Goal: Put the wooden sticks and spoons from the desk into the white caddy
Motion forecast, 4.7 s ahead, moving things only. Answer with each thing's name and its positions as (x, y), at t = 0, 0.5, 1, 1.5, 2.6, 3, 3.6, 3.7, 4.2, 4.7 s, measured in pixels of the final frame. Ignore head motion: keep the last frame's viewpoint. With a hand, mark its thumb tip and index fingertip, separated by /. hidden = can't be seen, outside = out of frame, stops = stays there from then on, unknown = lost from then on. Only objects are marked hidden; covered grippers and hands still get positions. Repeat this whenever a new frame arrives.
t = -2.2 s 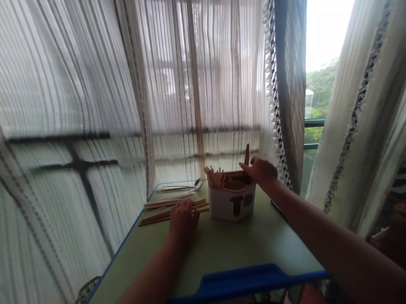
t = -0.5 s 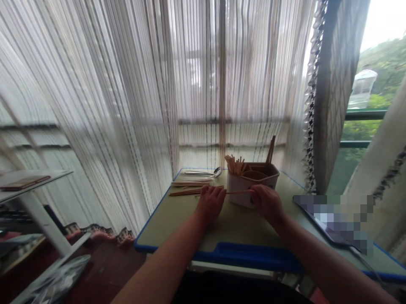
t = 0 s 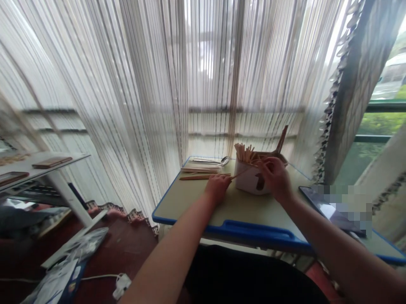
dark wooden chopstick: (251, 168) (309, 114) (294, 123) (272, 145) hidden hidden hidden hidden hidden hidden
dark wooden chopstick: hidden hidden hidden hidden (205, 189) (208, 182) (227, 186) (240, 185) (262, 187) (277, 179)
left hand: (230, 183)/(229, 182) (231, 181)/(230, 175) (230, 183)/(230, 175) (228, 184)/(227, 175) (217, 182)/(217, 182) (214, 182)/(215, 181) (228, 183)/(227, 183) (228, 183)/(226, 181) (229, 187)/(231, 188) (231, 187)/(231, 183)
right hand: (263, 164)/(262, 164) (286, 130)/(280, 132) (286, 128)/(286, 132) (268, 150)/(273, 153) (244, 195)/(247, 197) (242, 200)/(245, 200) (251, 192)/(248, 193) (261, 188)/(258, 191) (268, 185)/(264, 190) (267, 177)/(262, 180)

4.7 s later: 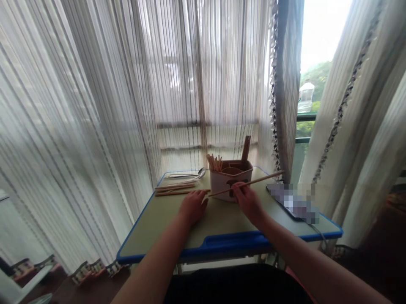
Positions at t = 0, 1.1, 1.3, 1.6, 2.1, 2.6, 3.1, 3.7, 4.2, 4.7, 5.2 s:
dark wooden chopstick: (245, 184) (240, 150) (236, 153) (231, 152) hidden hidden hidden hidden hidden hidden hidden
dark wooden chopstick: hidden hidden hidden hidden hidden (181, 197) (181, 203) (210, 199) (220, 200) (241, 193) (276, 147)
left hand: (208, 200)/(208, 194) (200, 199)/(198, 193) (198, 196)/(198, 193) (197, 196)/(198, 194) (197, 196)/(197, 193) (194, 197)/(193, 194) (192, 197)/(194, 198) (211, 203)/(215, 200) (212, 202)/(211, 201) (210, 201)/(210, 202) (206, 199)/(204, 189)
right hand: (237, 184)/(233, 187) (234, 160)/(241, 162) (234, 159)/(241, 162) (237, 154)/(240, 153) (237, 156)/(240, 158) (245, 187)/(245, 179) (240, 212)/(237, 206) (239, 210)/(237, 201) (247, 206)/(244, 203) (253, 195)/(248, 191) (268, 148)/(264, 150)

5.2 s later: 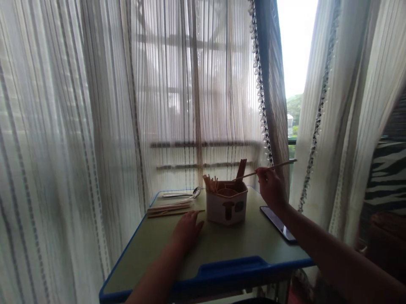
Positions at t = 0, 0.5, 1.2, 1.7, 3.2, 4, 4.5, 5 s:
dark wooden chopstick: (265, 170) (250, 160) (239, 173) hidden hidden hidden hidden hidden
dark wooden chopstick: (177, 214) (177, 214) (177, 214) (179, 215) (174, 216) (221, 179) (249, 156) (238, 158)
left hand: (201, 222)/(199, 211) (200, 223)/(198, 216) (198, 224)/(197, 219) (192, 221)/(186, 217) (181, 219)/(185, 214) (198, 221)/(198, 210) (191, 219)/(194, 210) (192, 221)/(193, 215)
right hand: (259, 171)/(256, 172) (247, 159)/(246, 162) (231, 178)/(238, 183) (244, 208)/(244, 221) (232, 234)/(233, 228) (234, 210)/(235, 213) (236, 172)/(234, 179) (229, 174)/(231, 183)

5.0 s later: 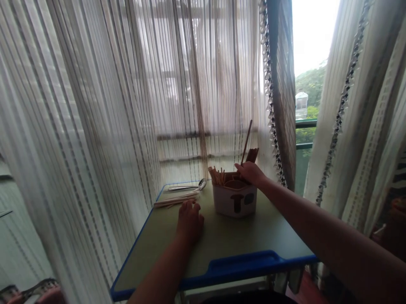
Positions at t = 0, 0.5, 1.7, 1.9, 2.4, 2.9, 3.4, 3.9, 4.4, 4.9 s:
dark wooden chopstick: (246, 147) (242, 148) (245, 159) stops
left hand: (199, 215)/(200, 210) (198, 215)/(197, 205) (187, 210)/(179, 202) (174, 204)/(170, 198) (176, 204)/(174, 200) (177, 203)/(177, 202) (173, 201)/(171, 194) (173, 194)/(173, 193) (174, 191)/(176, 192) (171, 196)/(169, 187)
right hand: (236, 165)/(238, 174) (237, 164)/(243, 169) (211, 203)/(208, 192) (197, 206)/(190, 194) (191, 208)/(191, 204) (193, 205)/(192, 203) (195, 202)/(195, 204) (192, 204)/(192, 208) (192, 203)/(191, 206) (191, 198)/(188, 198)

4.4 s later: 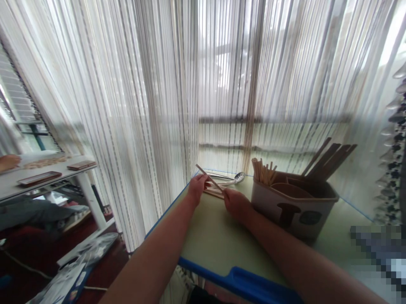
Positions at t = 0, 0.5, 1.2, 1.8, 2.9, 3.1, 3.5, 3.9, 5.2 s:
pale wooden stick: (212, 180) (214, 180) (230, 180) (231, 176) (340, 156) (324, 162) (282, 173) stops
left hand: (208, 175)/(210, 177) (204, 179)/(204, 170) (225, 190)/(229, 187) (229, 192)/(231, 192) (327, 205)/(329, 187) (325, 209)/(331, 195) (315, 206)/(322, 193) (307, 205)/(313, 194) (191, 187)/(192, 184)
right hand: (225, 194)/(223, 196) (225, 188)/(222, 186) (231, 185)/(226, 181) (235, 182)/(230, 181) (371, 152)/(360, 154) (343, 159)/(337, 162) (318, 175)/(313, 176) (312, 174)/(307, 175) (228, 204)/(225, 202)

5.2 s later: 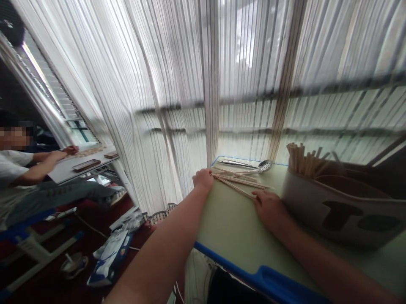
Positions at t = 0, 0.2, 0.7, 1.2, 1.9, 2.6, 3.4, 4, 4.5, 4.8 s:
pale wooden stick: (233, 187) (235, 187) (238, 186) (244, 180) (261, 186) hidden outside outside (373, 162) (364, 162)
left hand: (210, 176)/(212, 173) (210, 177)/(212, 174) (210, 176)/(210, 173) (210, 169)/(214, 174) (227, 174)/(226, 183) (235, 173)/(231, 173) (278, 196)/(281, 178) (272, 192)/(280, 181) (268, 192)/(278, 190) (270, 191)/(278, 194)
right hand: (256, 198)/(250, 195) (259, 196)/(252, 197) (265, 186)/(259, 185) (273, 180)/(269, 181) (265, 185)/(261, 184) unknown

